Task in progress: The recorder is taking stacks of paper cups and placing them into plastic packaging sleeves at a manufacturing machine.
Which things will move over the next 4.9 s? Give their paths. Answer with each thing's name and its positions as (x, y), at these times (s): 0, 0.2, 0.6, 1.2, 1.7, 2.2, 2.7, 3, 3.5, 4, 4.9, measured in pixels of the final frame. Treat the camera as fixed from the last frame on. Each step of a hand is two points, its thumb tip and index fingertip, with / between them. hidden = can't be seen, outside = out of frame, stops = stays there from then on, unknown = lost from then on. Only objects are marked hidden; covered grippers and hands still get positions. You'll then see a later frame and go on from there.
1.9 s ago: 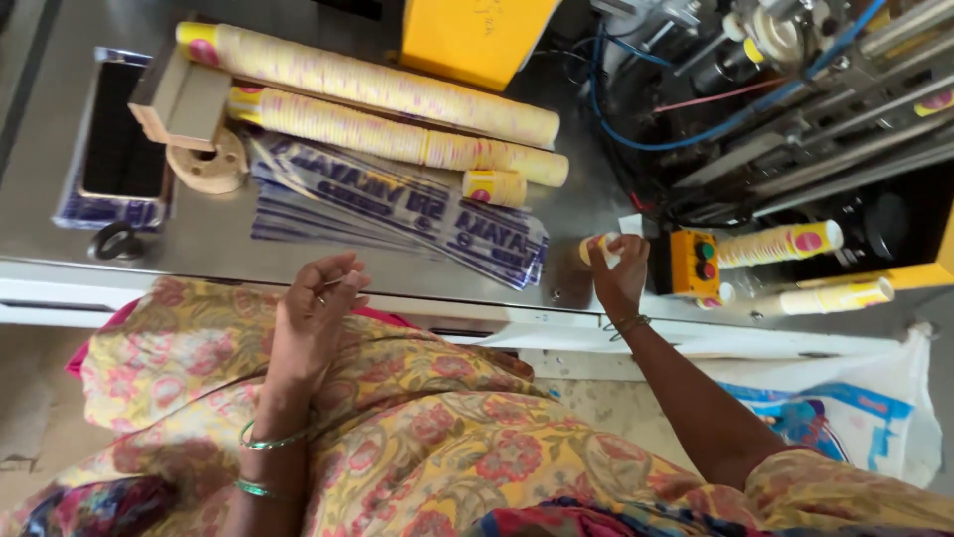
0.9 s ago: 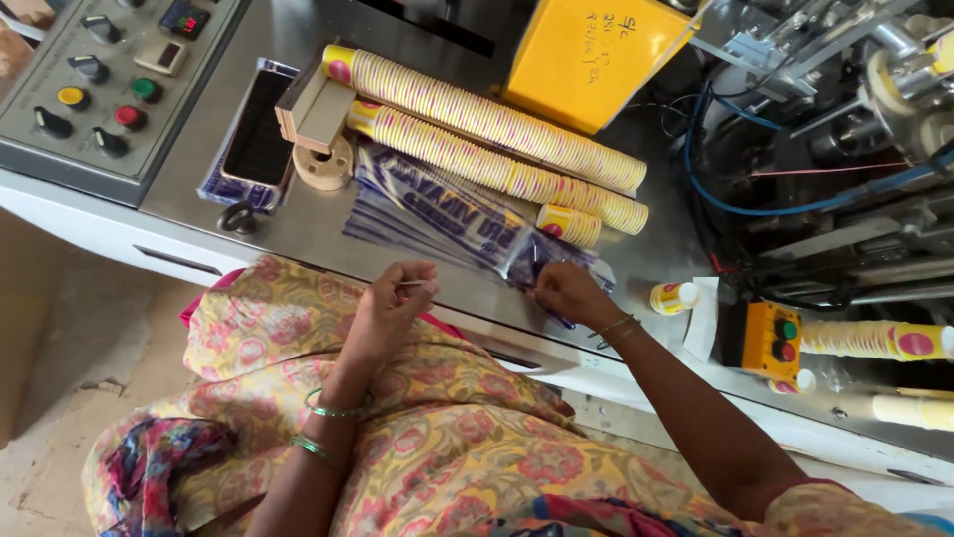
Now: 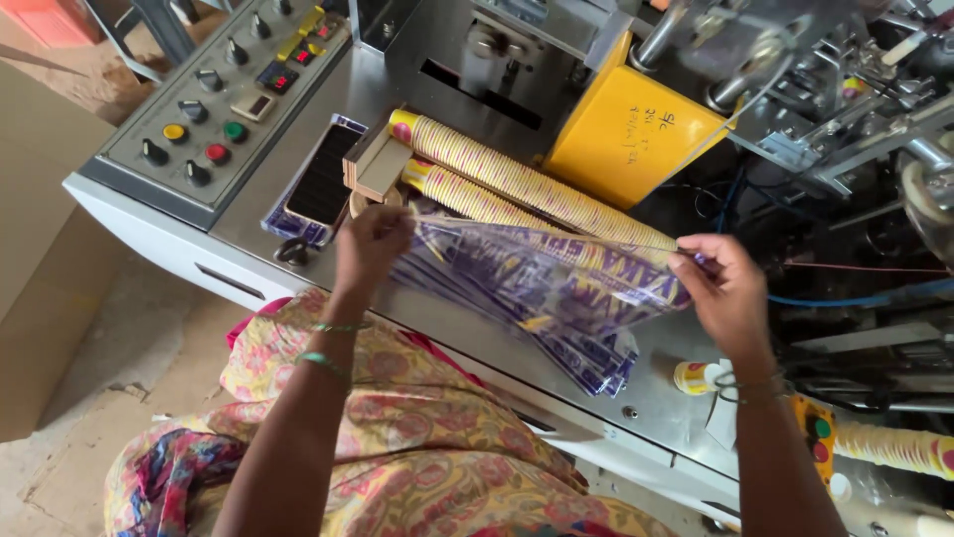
clear printed plastic sleeve: (544, 272) (506, 269) (452, 316) (422, 325) (386, 370) (382, 363) (462, 315) (405, 320) (391, 300) (391, 296) (377, 299)
stack of yellow paper cups: (489, 164) (489, 164) (489, 164) (489, 164) (489, 164) (489, 164) (489, 164) (489, 164) (489, 164) (485, 157) (432, 162)
left hand: (410, 223)/(409, 213) (373, 252)/(376, 245) (336, 312)/(341, 320) (302, 343)/(306, 351) (356, 377)/(348, 383) (388, 370)/(357, 390) (392, 370)/(392, 337) (351, 334)/(353, 323) (320, 338)/(319, 328) (328, 338)/(323, 327) (320, 335)/(318, 328)
right hand: (675, 260)/(681, 244) (640, 270)/(648, 262) (556, 318)/(570, 295) (529, 305)/(535, 294) (383, 339)/(377, 321) (388, 354)/(399, 339) (422, 357)/(435, 360) (422, 362)/(431, 363) (564, 217)/(579, 180) (555, 206)/(567, 183) (460, 126)/(423, 140)

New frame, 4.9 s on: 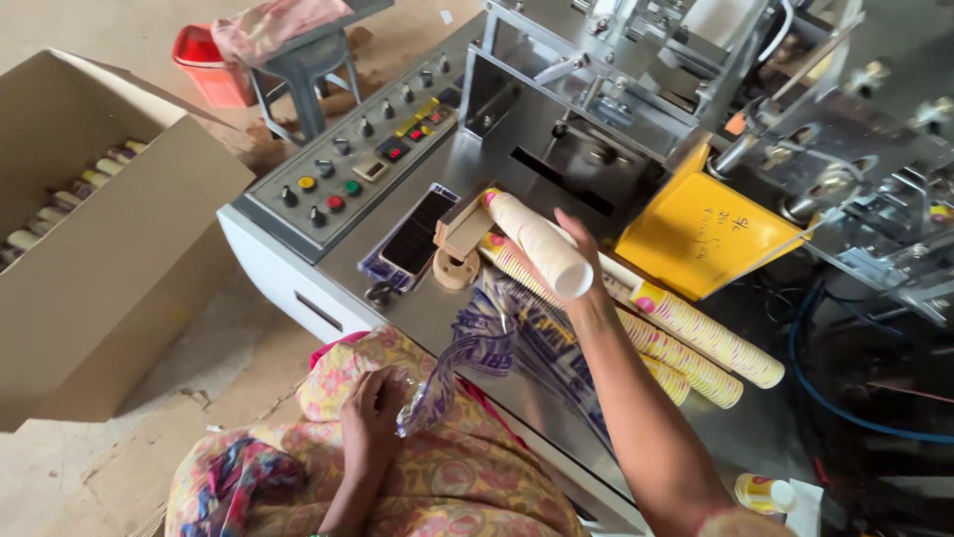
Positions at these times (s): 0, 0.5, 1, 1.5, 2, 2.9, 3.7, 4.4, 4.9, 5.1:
clear printed plastic sleeve: (459, 355) (447, 317) (427, 255) (361, 392) (406, 410) (431, 379) (465, 403) (436, 409) (441, 394) (445, 404)
stack of yellow paper cups: (537, 242) (441, 386) (430, 483) (378, 485) (371, 484) (411, 426) (419, 493) (404, 470) (382, 473) (404, 466)
left hand: (398, 379)/(395, 372) (417, 335)/(409, 329) (417, 295)/(425, 283) outside/(426, 514) (509, 534)/(515, 508) (392, 405)/(417, 378) (445, 423)/(445, 376) (403, 402)/(422, 412) (426, 413)/(455, 406) (411, 414)/(433, 420)
right hand: (557, 211)/(519, 217) (443, 301)/(416, 278) (439, 410)/(432, 327) outside/(456, 494) (462, 471)/(455, 427) (491, 462)/(476, 444) (471, 376)/(458, 340) (455, 401)/(452, 391) (466, 410)/(458, 377) (463, 405)/(452, 388)

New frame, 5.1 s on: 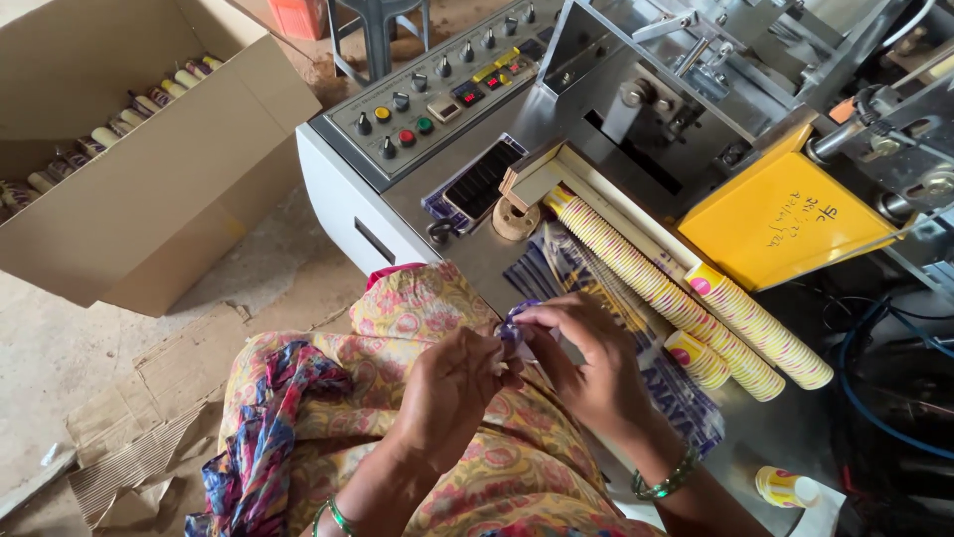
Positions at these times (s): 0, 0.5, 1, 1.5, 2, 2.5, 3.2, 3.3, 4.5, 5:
clear printed plastic sleeve: (514, 331) (532, 314) (516, 340) outside hidden hidden hidden hidden hidden hidden
stack of yellow paper cups: (517, 340) (532, 318) (518, 346) outside hidden hidden hidden hidden hidden hidden
stack of yellow paper cups: (760, 327) (760, 327) (760, 327) (751, 320) (628, 207) stops
short stack of yellow cups: (696, 361) (696, 361) (696, 361) (696, 361) (696, 361) (702, 301) (680, 253) (680, 253) hidden hidden
left hand: (480, 337)/(501, 344) (501, 348)/(511, 334) (532, 368)/(511, 298) (47, 202)/outside (459, 303)/(444, 273) (453, 312)/(446, 290) (455, 308)/(446, 293) (456, 308)/(447, 292) (457, 307)/(447, 294) (495, 329)/(494, 308)
right hand: (532, 334)/(525, 315) (566, 305)/(577, 298) (563, 348)/(569, 338) (789, 347)/(811, 350) (737, 355)/(779, 345) (707, 325)/(735, 316) (708, 262)/(711, 258) (700, 266)/(698, 261) (657, 363)/(672, 365) (649, 402)/(664, 407)

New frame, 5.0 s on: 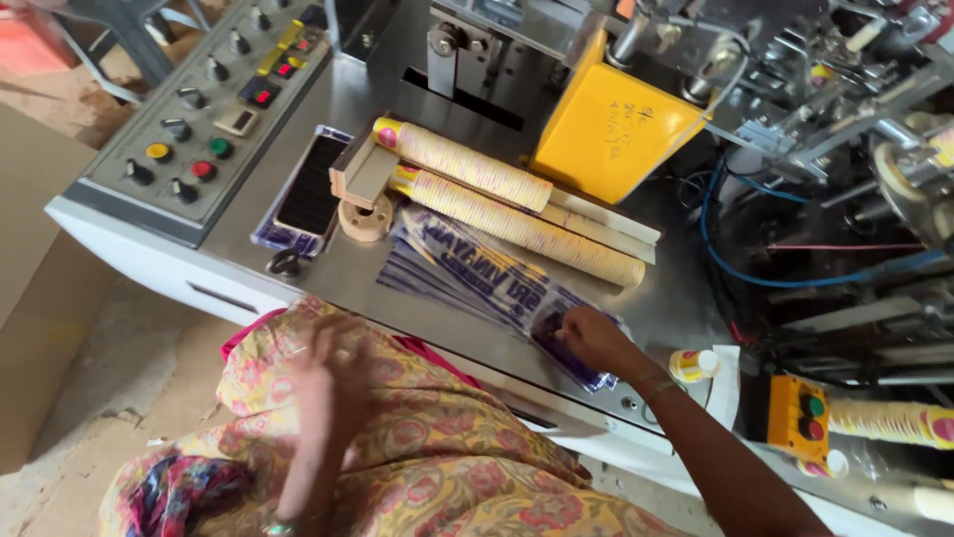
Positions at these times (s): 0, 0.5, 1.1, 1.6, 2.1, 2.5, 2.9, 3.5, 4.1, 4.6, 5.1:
clear printed plastic sleeve: (504, 283) (509, 286) (505, 280) (498, 277) (478, 261) (534, 306) (462, 316) (424, 333) (372, 314) (386, 299) (365, 305)
left hand: (367, 346)/(357, 326) (440, 363)/(436, 351) (441, 358)/(436, 345) (436, 355)/(432, 343) (548, 302)/(569, 265) (409, 293)/(406, 284) (329, 327)/(331, 343) (269, 339)/(269, 358) (422, 358)/(387, 370) (399, 358)/(407, 331) (330, 339)/(328, 332)
right hand: (556, 338)/(571, 336) (556, 347)/(575, 345) (549, 348)/(568, 343) (560, 334)/(582, 327) (595, 309)/(576, 292) (649, 289)/(642, 280) (593, 296)/(593, 283) (579, 310)/(582, 307) (432, 349)/(429, 327) (435, 367)/(445, 370) (513, 199)/(528, 156)

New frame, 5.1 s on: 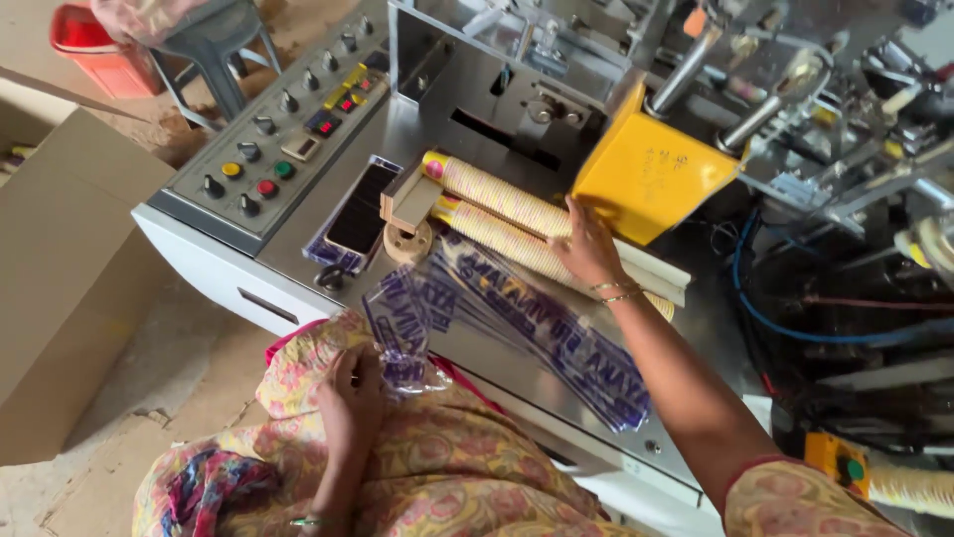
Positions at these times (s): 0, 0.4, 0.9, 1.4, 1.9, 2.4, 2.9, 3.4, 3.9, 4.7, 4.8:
stack of yellow paper cups: (499, 197) (479, 221) (433, 253) (412, 398) (390, 405) (375, 347) (400, 363) (411, 363) (450, 391) (427, 403) (424, 401)
clear printed plastic sleeve: (405, 325) (399, 328) (384, 309) (331, 239) (337, 330) (366, 344) (410, 354) (398, 362) (443, 383) (415, 399) (412, 395)
left hand: (372, 354)/(369, 348) (368, 359)/(367, 352) (358, 333)/(359, 325) (286, 243)/(281, 234) (409, 484)/(410, 461) (469, 451)/(469, 421) (368, 442)/(325, 372) (363, 408)/(384, 390) (447, 400)/(446, 370) (392, 389)/(397, 401) (385, 385)/(392, 403)
right hand: (550, 237)/(567, 198) (514, 219)/(492, 212) (410, 208)/(388, 215) (360, 358)/(345, 279) (468, 506)/(437, 430) (440, 410)/(437, 349) (424, 356)/(430, 360) (457, 373)/(455, 371) (435, 357)/(426, 344) (430, 380)/(427, 371) (422, 381)/(417, 371)

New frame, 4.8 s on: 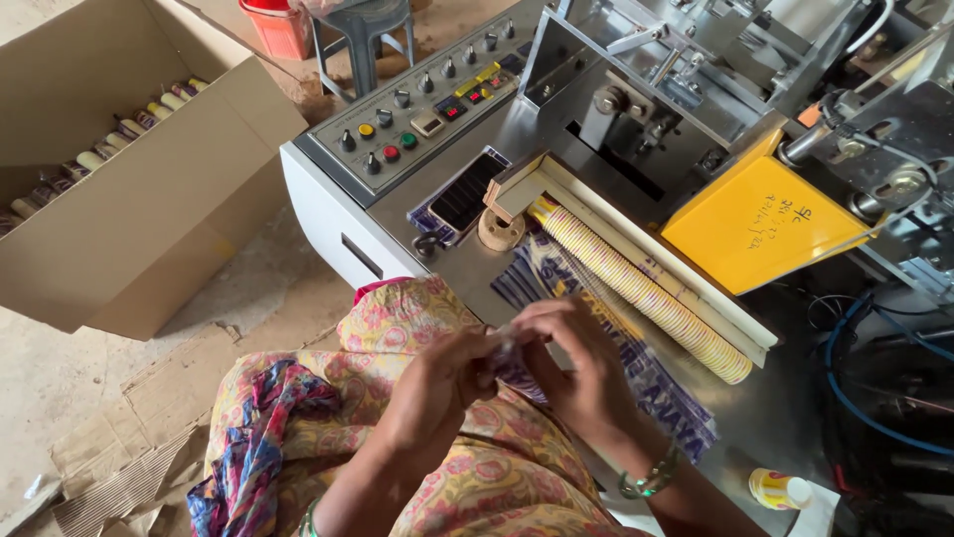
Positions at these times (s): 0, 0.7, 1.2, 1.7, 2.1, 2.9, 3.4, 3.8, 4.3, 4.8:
long stack of yellow cups: (639, 289) (639, 289) (639, 289) (639, 289) (649, 280) (676, 248) (642, 213) (641, 231) (644, 244) (644, 244)
left hand: (487, 339)/(490, 356) (505, 344)/(502, 344) (528, 379)/(508, 310) unknown
right hand: (519, 346)/(522, 334) (546, 331)/(553, 344) (546, 355)/(554, 350) (733, 334)/(750, 327) (732, 376)/(776, 381) (771, 346)/(790, 344) (683, 279)/(710, 253) (665, 275)/(684, 255) (597, 362)/(617, 348) (584, 362)/(598, 366)

